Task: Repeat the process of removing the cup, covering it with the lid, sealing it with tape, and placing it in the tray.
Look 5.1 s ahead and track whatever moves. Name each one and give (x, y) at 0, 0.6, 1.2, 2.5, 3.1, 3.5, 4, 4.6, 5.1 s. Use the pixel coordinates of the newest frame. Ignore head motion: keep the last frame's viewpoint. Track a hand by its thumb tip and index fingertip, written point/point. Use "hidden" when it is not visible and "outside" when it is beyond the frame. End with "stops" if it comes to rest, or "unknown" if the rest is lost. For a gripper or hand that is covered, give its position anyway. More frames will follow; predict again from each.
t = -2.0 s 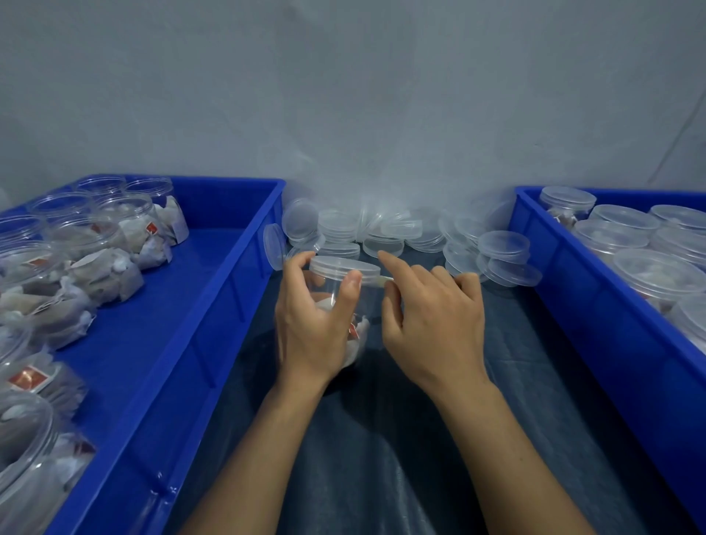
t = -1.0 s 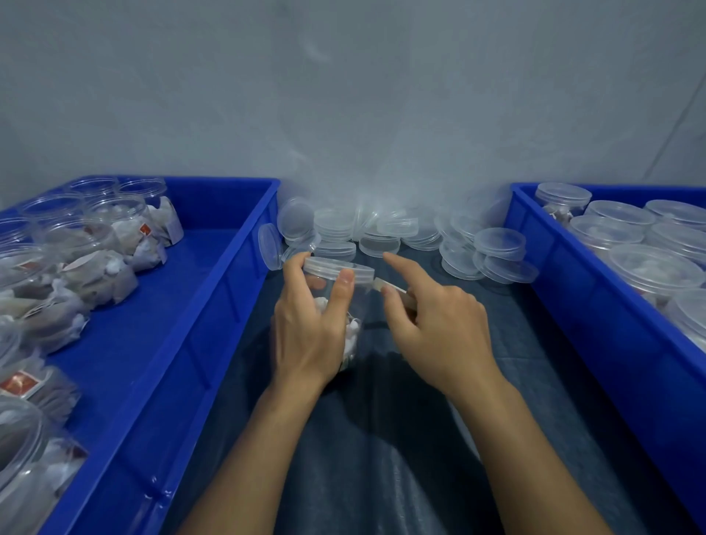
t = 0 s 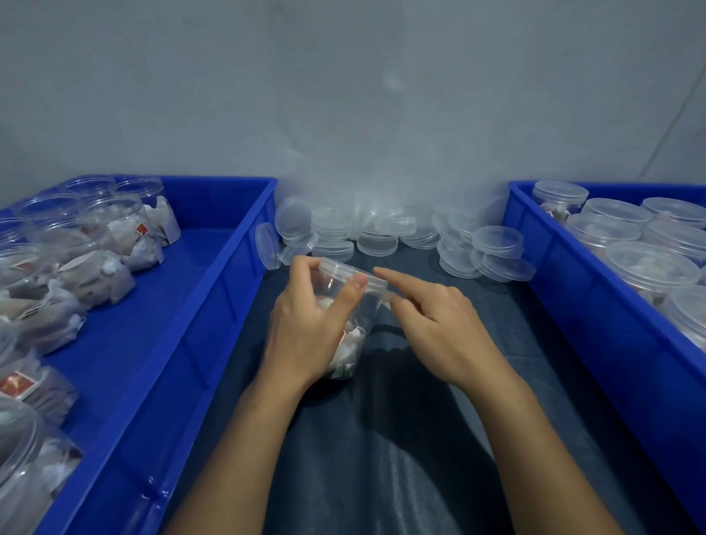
left hand: (361, 275)/(333, 271) (332, 263)/(340, 284) (325, 262)/(319, 269) (386, 298)/(344, 266) (354, 275)/(330, 272) (349, 272)/(337, 280) (363, 276)/(325, 248) (356, 273)/(324, 244) (366, 281)/(321, 249)
right hand: (394, 297)/(369, 266) (394, 291)/(377, 269) (387, 292)/(371, 271) (392, 289)/(381, 269) (392, 292)/(376, 272) (390, 291)/(377, 277) (380, 294)/(367, 270) stops

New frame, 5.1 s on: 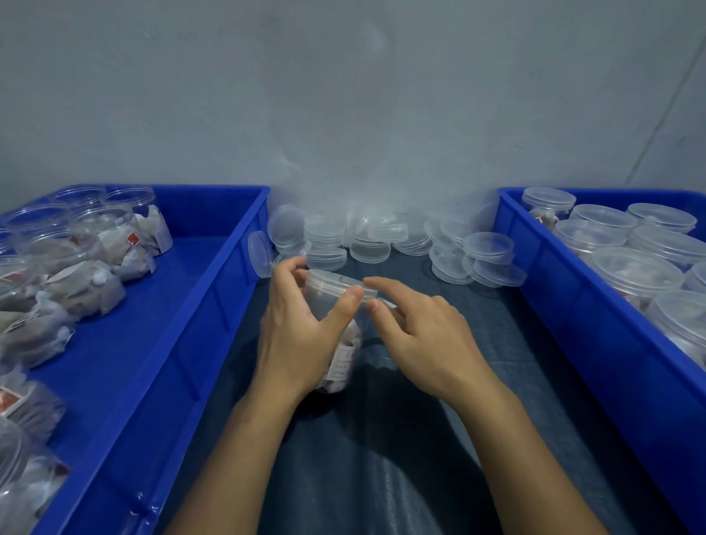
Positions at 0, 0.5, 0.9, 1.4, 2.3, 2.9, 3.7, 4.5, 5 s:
left hand: (357, 290)/(312, 258) (348, 287)/(312, 263) (348, 287)/(323, 269) (343, 283)/(312, 265) (330, 280)/(331, 269) (347, 286)/(318, 261) (335, 279)/(327, 264) (337, 279)/(317, 268) (328, 272)/(332, 279)

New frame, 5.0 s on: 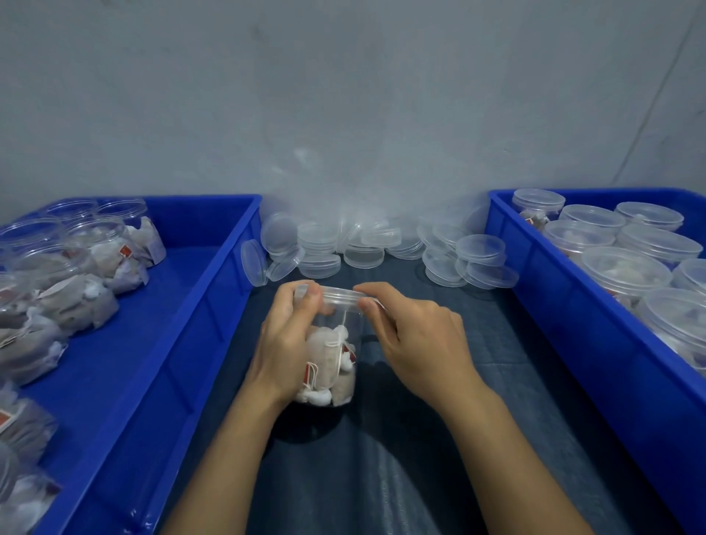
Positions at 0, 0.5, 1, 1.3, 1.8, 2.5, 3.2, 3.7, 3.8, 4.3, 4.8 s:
clear lidded jar of tea bags: (328, 347) (329, 340) (324, 342) (323, 347) (331, 338) (330, 342) (308, 339) (350, 350) stops
roll of clear tape: (383, 313) (382, 311) (381, 310) (384, 315) hidden hidden (430, 298) (402, 339) (403, 344) stops
left hand: (318, 280)/(323, 286) (348, 294)/(320, 270) (326, 288)/(316, 284) (327, 294)/(318, 287) (365, 307)/(321, 278) (369, 317)/(325, 289) (286, 280)/(349, 299) (338, 297)/(332, 294) (342, 297)/(331, 292) stops
right hand: (368, 299)/(360, 287) (377, 309)/(354, 287) (371, 304)/(358, 285) (367, 307)/(358, 292) (375, 308)/(390, 324) (375, 310)/(409, 336) (450, 276)/(469, 312) (381, 336)/(381, 342) (390, 298)/(380, 296) (367, 302)/(359, 273) (367, 302)/(358, 277)

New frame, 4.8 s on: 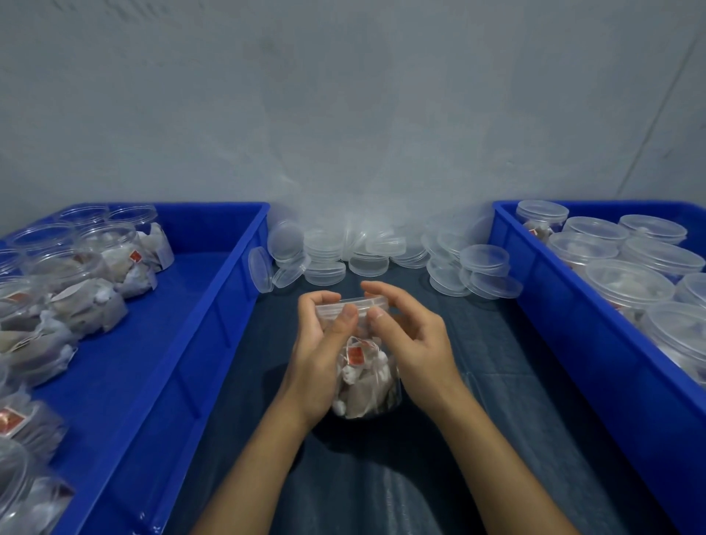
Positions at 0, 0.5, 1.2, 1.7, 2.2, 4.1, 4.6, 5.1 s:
clear lidded jar of tea bags: (361, 359) (362, 358) (363, 359) (421, 294) (545, 152) hidden hidden (552, 178)
clear jar of tea bags with white label: (79, 291) (79, 291) (79, 291) (79, 291) (79, 291) (79, 291) (71, 294) (154, 204)
left hand: (354, 309)/(341, 299) (355, 308)/(343, 299) (355, 313)/(346, 299) (408, 292)/(371, 240) (538, 181)/(523, 169) (273, 313)/(268, 288) unknown
right hand: (374, 311)/(365, 286) (375, 310)/(365, 288) (375, 313)/(366, 298) (383, 260)/(400, 235) (522, 112)/(541, 102) (242, 231)/(245, 233) (82, 308)/(41, 273) (187, 201)/(165, 187)

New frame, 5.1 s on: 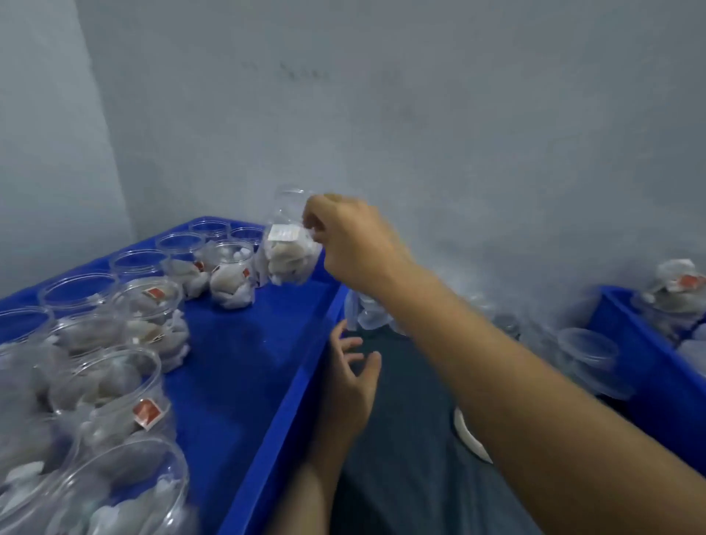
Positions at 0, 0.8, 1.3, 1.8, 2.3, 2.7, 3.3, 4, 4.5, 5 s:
clear jar of tea bags with white label: (290, 237) (396, 356) (417, 364) (417, 365) (419, 365) (432, 383) (437, 387) stops
round translucent plastic lid: hidden (566, 358) (555, 355) (534, 343) (499, 330) (472, 353) (464, 357) (463, 357) (460, 358) (466, 361)
left hand: (376, 351)/(347, 318) (430, 381)/(391, 338) (446, 399)/(415, 339) (446, 398)/(412, 336) (453, 386)/(391, 319) (468, 388)/(417, 333) (461, 371)/(425, 330) (453, 369)/(426, 333) (448, 370)/(427, 338) (456, 373)/(422, 321)
right hand: (329, 244)/(313, 228) (467, 354)/(459, 329) (545, 366)/(544, 351) (527, 351)/(519, 329) (521, 326)/(515, 296) (490, 371)/(487, 336) (487, 376)/(468, 352) (469, 381)/(467, 348) stops

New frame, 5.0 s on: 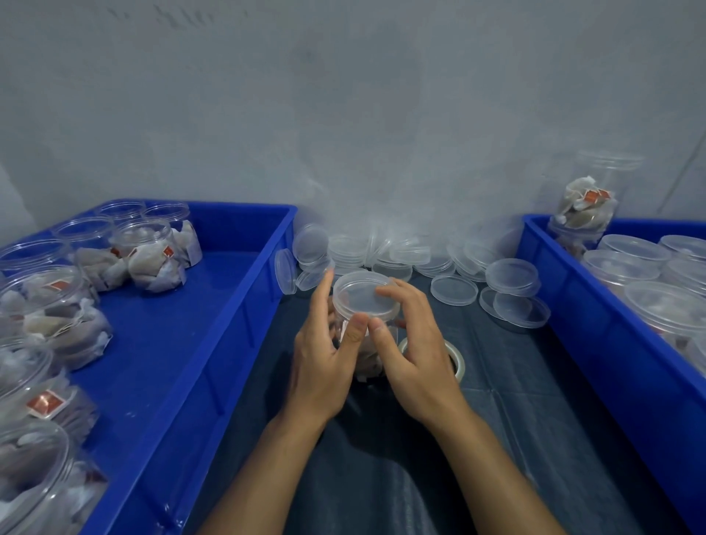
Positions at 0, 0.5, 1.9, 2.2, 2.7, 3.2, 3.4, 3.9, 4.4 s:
clear jar of tea bags with white label: (365, 332) (367, 334) (372, 339) (371, 342) (370, 338) (369, 336) (371, 336) (377, 342) (370, 335)
round translucent plastic lid: (366, 295) (368, 297) (399, 311) (398, 314) (390, 312) (389, 310) (391, 310) (394, 310) (382, 307)
left hand: (364, 310)/(334, 268) (363, 312)/(342, 276) (411, 355)/(372, 282) (410, 355)/(382, 290) (406, 349)/(364, 284) (405, 353)/(359, 283) (403, 355)/(362, 284) (407, 347)/(376, 290) (399, 345)/(364, 286)
right hand: (376, 317)/(378, 289) (376, 319)/(373, 293) (395, 316)/(391, 292) (402, 317)/(387, 294) (382, 317)/(380, 297) (384, 315)/(391, 291) (378, 321)/(382, 284) (378, 318)/(391, 277) (363, 318)/(377, 281)

